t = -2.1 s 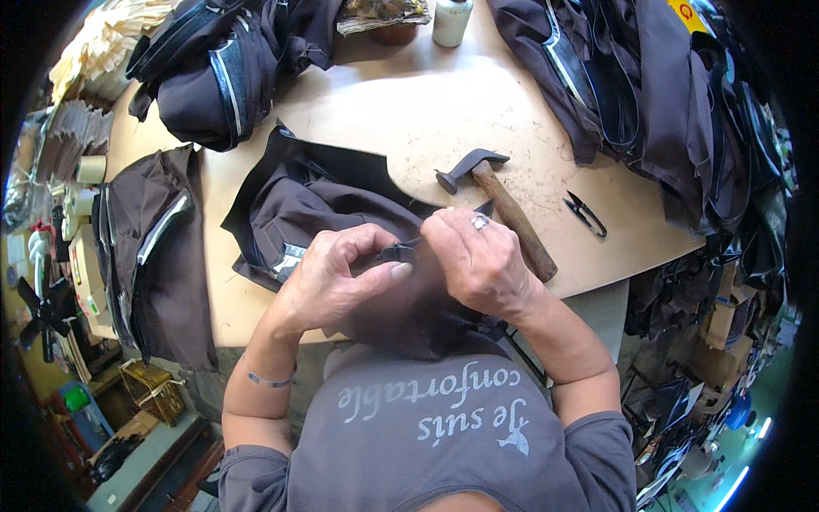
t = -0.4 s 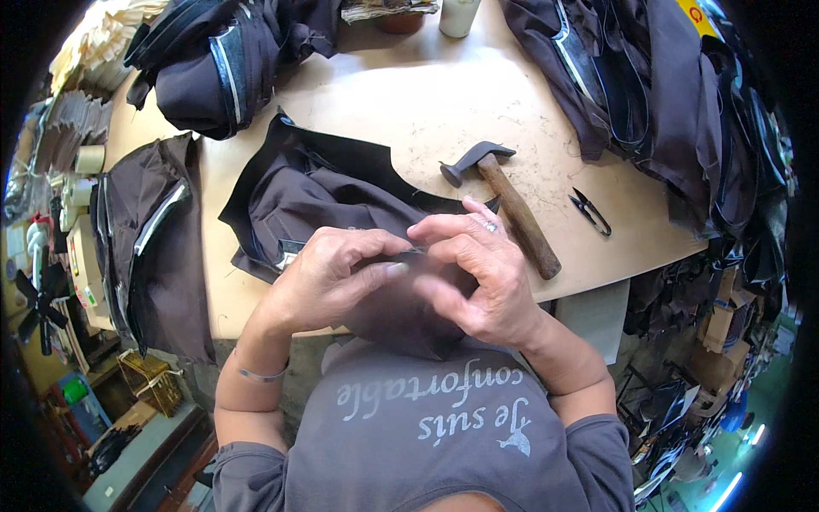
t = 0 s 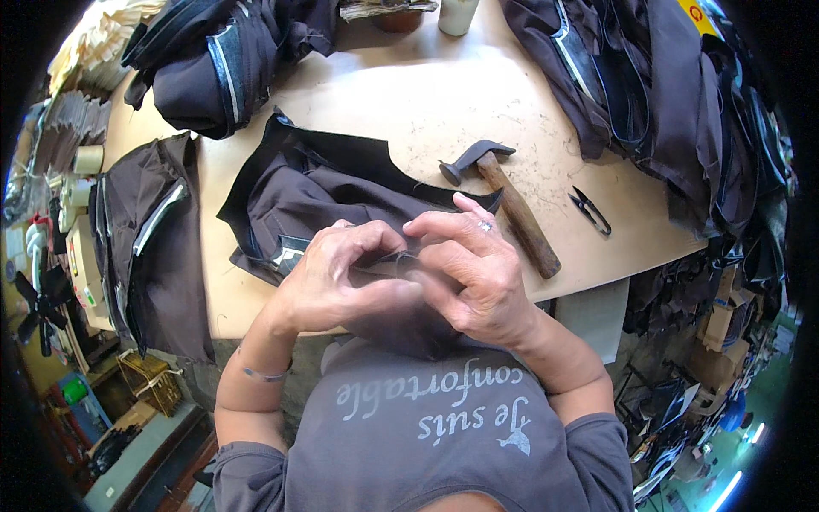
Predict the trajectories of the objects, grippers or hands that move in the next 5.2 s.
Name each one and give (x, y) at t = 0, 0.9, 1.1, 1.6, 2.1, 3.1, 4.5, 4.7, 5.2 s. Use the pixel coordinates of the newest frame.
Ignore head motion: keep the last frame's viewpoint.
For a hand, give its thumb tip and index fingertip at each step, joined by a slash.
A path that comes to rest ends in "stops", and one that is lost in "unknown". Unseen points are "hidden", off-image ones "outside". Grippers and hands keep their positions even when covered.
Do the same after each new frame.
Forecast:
left hand: (403, 281)/(397, 258) (409, 286)/(396, 267) (406, 286)/(395, 271) (412, 280)/(397, 271) (407, 284)/(391, 280) (410, 308)/(398, 280) (395, 260)/(400, 248) (393, 266)/(400, 254) (402, 265)/(401, 267)
right hand: (419, 277)/(424, 267) (437, 249)/(429, 227) (438, 251)/(430, 228) (440, 255)/(432, 234) (435, 263)/(428, 236) (430, 268)/(423, 242) (416, 270)/(417, 260) (416, 276)/(420, 264) (415, 283)/(424, 274)

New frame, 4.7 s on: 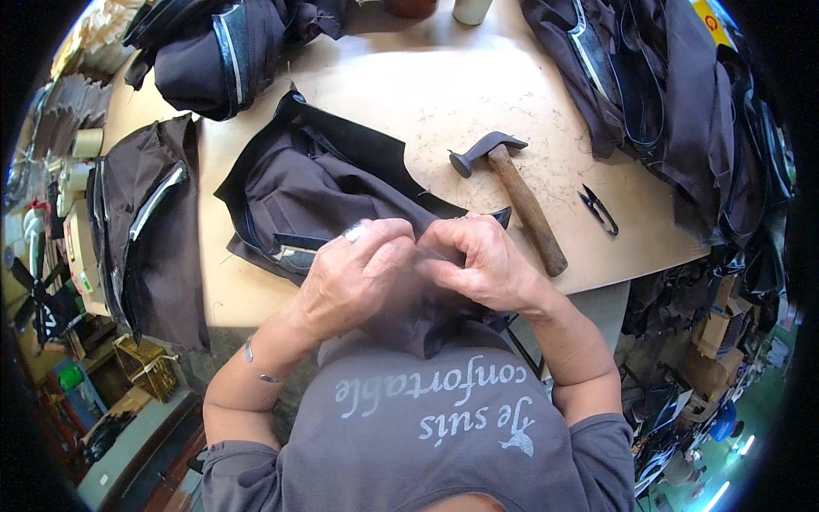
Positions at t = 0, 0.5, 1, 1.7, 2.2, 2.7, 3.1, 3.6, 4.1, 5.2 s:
left hand: (399, 257)/(408, 245) (408, 257)/(408, 259) (421, 280)/(408, 254) (409, 271)/(402, 255) (412, 269)/(402, 262) (405, 288)/(407, 281) (414, 289)/(413, 277) (406, 308)/(414, 302) (395, 296)/(403, 290) (411, 284)/(408, 286)
right hand: (422, 269)/(427, 256) (422, 276)/(431, 267) (433, 259)/(437, 256) (447, 259)/(444, 246) (444, 262)/(444, 247) (445, 270)/(441, 263) (443, 284)/(439, 270) (441, 299)/(440, 288) (437, 289)/(442, 282) (438, 291)/(441, 284)

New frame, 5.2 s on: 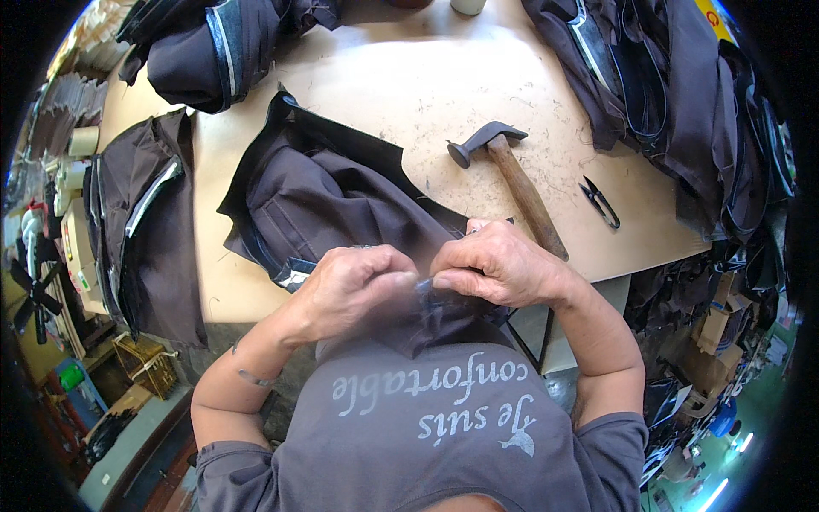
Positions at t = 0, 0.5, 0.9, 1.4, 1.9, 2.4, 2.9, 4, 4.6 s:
left hand: (409, 277)/(406, 279) (413, 287)/(406, 286) (406, 288)/(408, 269) (411, 289)/(410, 267) (412, 290)/(408, 271) (400, 293)/(404, 286) (410, 297)/(406, 291) (394, 278)/(392, 288) (408, 296)/(407, 274)

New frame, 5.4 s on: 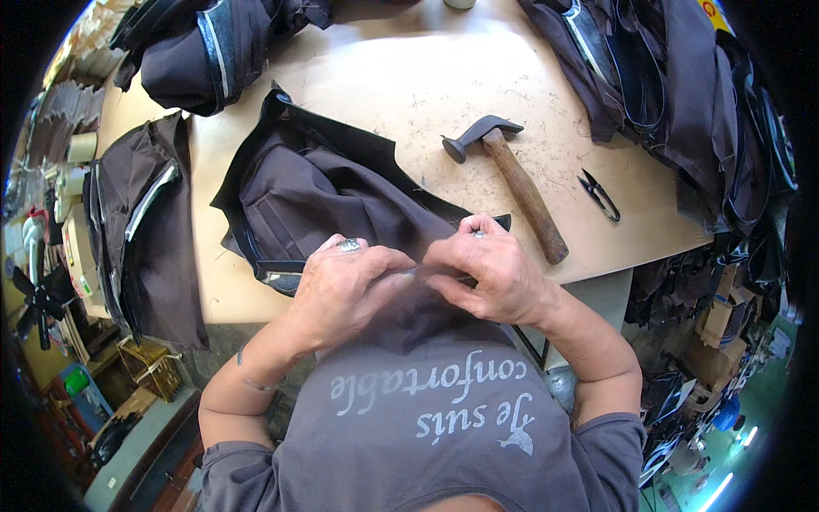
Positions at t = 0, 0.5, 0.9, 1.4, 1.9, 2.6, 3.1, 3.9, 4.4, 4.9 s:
left hand: (403, 276)/(404, 266) (402, 268)/(399, 270) (408, 286)/(402, 266) (398, 272)/(403, 253) (401, 274)/(404, 254) (399, 291)/(401, 290) (412, 279)/(410, 261) (406, 279)/(404, 259) (407, 280)/(407, 266) (402, 287)/(404, 277)
right hand: (435, 280)/(430, 267) (428, 280)/(432, 271) (432, 276)/(436, 265) (437, 268)/(437, 257) (432, 261)/(435, 257) (451, 283)/(438, 275) (438, 278)/(436, 266) (433, 263)/(429, 250) (438, 271)/(433, 257) (443, 283)/(436, 276)

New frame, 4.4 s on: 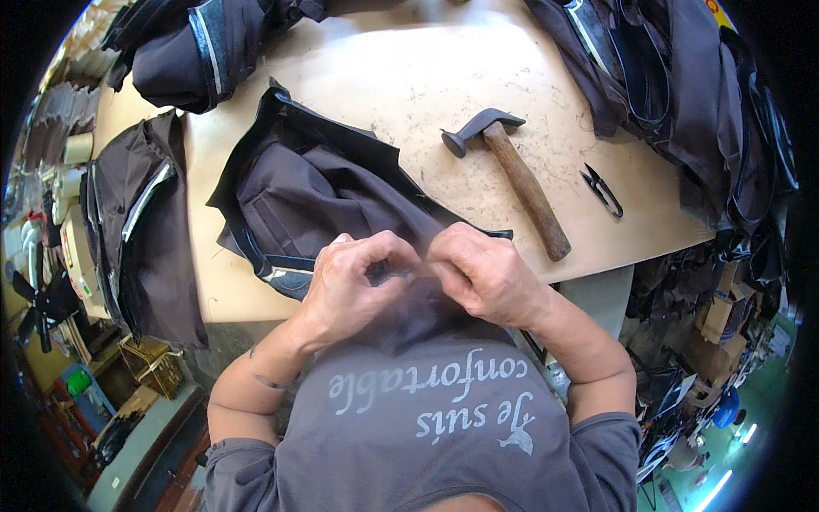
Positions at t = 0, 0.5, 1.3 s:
left hand: (407, 278)/(406, 264) (401, 286)/(403, 276) (400, 287)/(396, 291)
right hand: (438, 269)/(433, 255) (443, 282)/(436, 274) (438, 288)/(427, 270)

